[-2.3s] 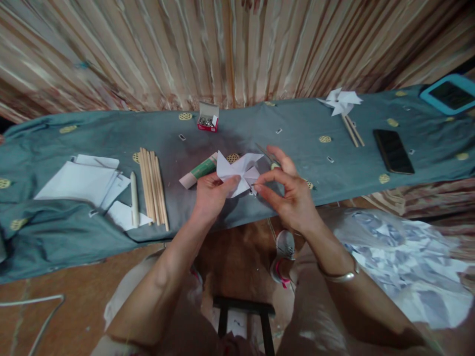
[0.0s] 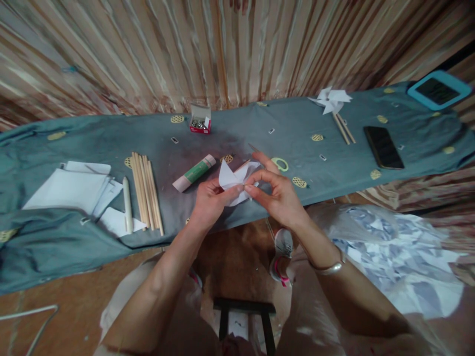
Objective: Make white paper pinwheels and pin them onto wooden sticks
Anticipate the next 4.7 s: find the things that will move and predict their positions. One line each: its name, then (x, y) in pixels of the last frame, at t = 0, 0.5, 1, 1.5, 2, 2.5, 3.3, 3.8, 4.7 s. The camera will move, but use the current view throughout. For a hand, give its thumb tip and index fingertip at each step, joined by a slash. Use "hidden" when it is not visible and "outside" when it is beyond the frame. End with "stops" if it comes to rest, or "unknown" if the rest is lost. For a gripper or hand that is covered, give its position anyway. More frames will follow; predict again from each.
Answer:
white paper pinwheel: (240, 181) (242, 185) (242, 185) (243, 184) (242, 185) (240, 182) (252, 187) (246, 216) (238, 214)
wooden stick: hidden (236, 170) (236, 170) (236, 170) (236, 170) (236, 170) (231, 175) (232, 206) (232, 226)
metal thumbtack: (244, 185) (244, 190) (243, 188) (243, 187) (243, 188) (240, 185) (255, 188) hidden hidden
left hand: (246, 187)/(241, 183) (245, 189)/(242, 188) (245, 188)/(240, 187) (243, 188)/(239, 187) (243, 187)/(239, 184) (242, 186)/(236, 178) (225, 187)/(226, 180) (230, 219)/(231, 220) (235, 232)/(233, 235)
right hand: (245, 188)/(247, 189) (244, 189)/(253, 155) (243, 189)/(252, 158) (242, 187)/(251, 159) (241, 187)/(249, 161) (240, 186)/(249, 165) (256, 190)/(260, 169) (252, 216)/(249, 205) (251, 212)/(246, 202)

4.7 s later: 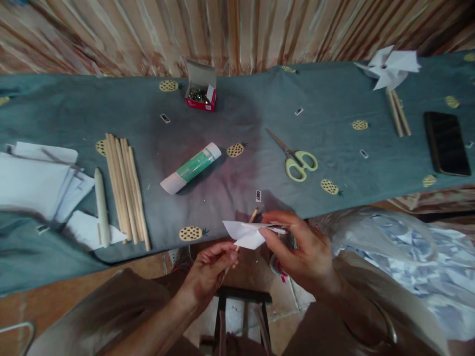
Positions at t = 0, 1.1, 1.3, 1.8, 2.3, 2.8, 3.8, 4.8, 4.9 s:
white paper pinwheel: (249, 233) (245, 230) (245, 230) (249, 227) (267, 230) (263, 233) (268, 299) (272, 246) (272, 234)
wooden stick: (239, 244) (238, 246) (239, 247) (237, 250) (240, 270) (240, 285) (244, 292) (242, 286) (243, 287)
left hand: (242, 252)/(239, 249) (239, 249)/(237, 250) (238, 251)/(237, 252) (241, 255)/(239, 249) (247, 280)/(243, 260) (267, 249)/(252, 252) (271, 265)/(254, 260) (271, 260)/(259, 255) (271, 256)/(259, 261)
right hand: (266, 230)/(261, 219) (264, 229)/(255, 214) (264, 229)/(256, 216) (259, 221)/(259, 215) (274, 228)/(278, 213) (280, 234)/(284, 208) unknown

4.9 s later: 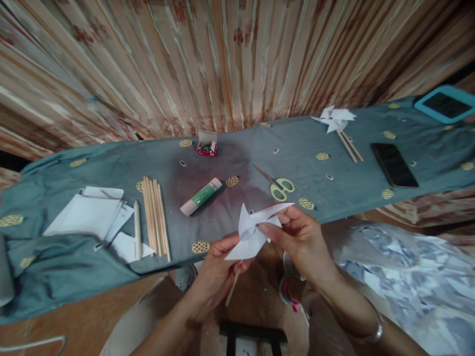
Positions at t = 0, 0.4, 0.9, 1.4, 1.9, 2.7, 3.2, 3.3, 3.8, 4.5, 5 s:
white paper pinwheel: (253, 230) (242, 225) (229, 235) (228, 234) (229, 232) (229, 231) (234, 228) (239, 222) (250, 208) (260, 169) (253, 167)
wooden stick: (239, 267) (234, 278) (228, 288) (234, 285) (235, 286) (237, 283) (236, 281) (238, 270) (240, 259) (250, 213) (245, 212)
metal thumbtack: hidden (242, 224) (230, 235) hidden hidden hidden (234, 228) (239, 220) (251, 207) (259, 168) (253, 165)
left hand: (256, 246)/(251, 255) (244, 249)/(243, 248) (233, 261)/(232, 251) (234, 256)/(232, 256) (237, 255)/(233, 256) (238, 255)/(235, 255) (230, 255)/(234, 257) (234, 262)/(237, 259) (248, 267)/(242, 255) (257, 223)/(249, 215) (252, 222)/(245, 213)
right hand: (259, 228)/(261, 217) (239, 227)/(244, 218) (229, 239)/(228, 229) (233, 235)/(230, 231) (232, 234)/(231, 227) (229, 238)/(229, 225) (233, 233)/(238, 219) (237, 228)/(243, 214) (257, 202)/(259, 196) (280, 183)/(276, 186) (259, 195)/(256, 200)

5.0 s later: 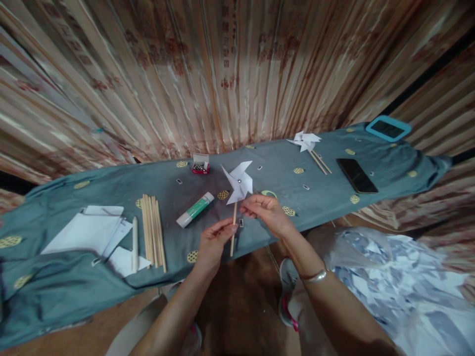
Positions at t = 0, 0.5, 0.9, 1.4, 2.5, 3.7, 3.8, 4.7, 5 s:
white paper pinwheel: (239, 181) (246, 185) (242, 182) (239, 181) (253, 188) (244, 184) (244, 184) (249, 186) (249, 186)
metal thumbtack: (239, 180) (247, 185) (243, 182) (240, 181) (253, 187) (245, 184) (245, 184) (249, 186) (249, 186)
right hand: (243, 203)/(243, 208) (263, 185)/(261, 187) (256, 187)/(256, 191) (249, 197)/(249, 201) (270, 181)/(268, 190) (253, 195)/(251, 199) (251, 196)/(249, 201) (264, 188)/(262, 190) (260, 190)/(260, 193)

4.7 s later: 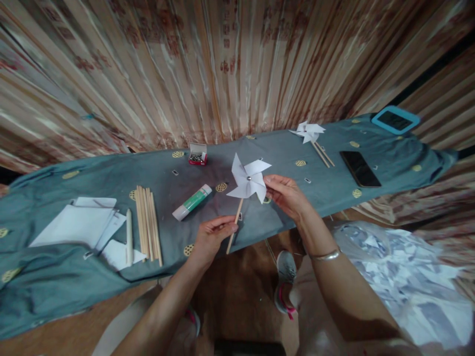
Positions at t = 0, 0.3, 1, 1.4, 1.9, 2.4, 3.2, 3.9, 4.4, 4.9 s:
right hand: (264, 180)/(262, 182) (260, 182)/(260, 185) (250, 186)/(251, 189) (254, 180)/(247, 193) (269, 178)/(269, 185) (260, 185)/(262, 191) (247, 196)/(250, 202) (277, 176)/(278, 181) (266, 181)/(267, 185) (258, 186)/(260, 191)

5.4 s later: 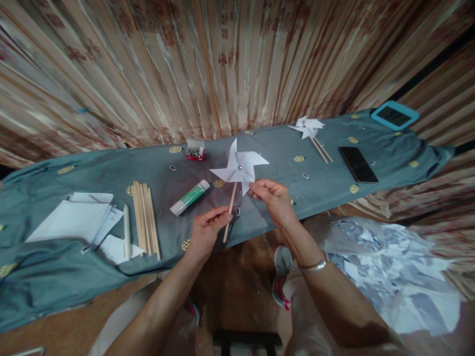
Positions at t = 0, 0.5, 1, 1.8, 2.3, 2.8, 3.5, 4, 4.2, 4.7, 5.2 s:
white paper pinwheel: (240, 167) (238, 166) (235, 164) (274, 117) (298, 124) (298, 127) stops
wooden stick: (231, 206) (230, 205) (228, 204) (279, 156) (309, 144) (309, 148) (308, 152) stops
metal thumbtack: (240, 167) (239, 166) (236, 165) (275, 118) hidden hidden hidden hidden hidden hidden hidden
left hand: (236, 215)/(230, 209) (235, 215)/(231, 208) (235, 213)/(229, 205) (240, 217)/(236, 211) (232, 224)/(231, 220) (232, 226)/(232, 221) (206, 343)/(220, 319) unknown
right hand: (248, 184)/(251, 191) (238, 187)/(242, 195) (229, 192)/(235, 200) (278, 154)/(280, 159) (302, 137)/(316, 139) (302, 141)/(312, 141) (257, 187)/(263, 176) stops

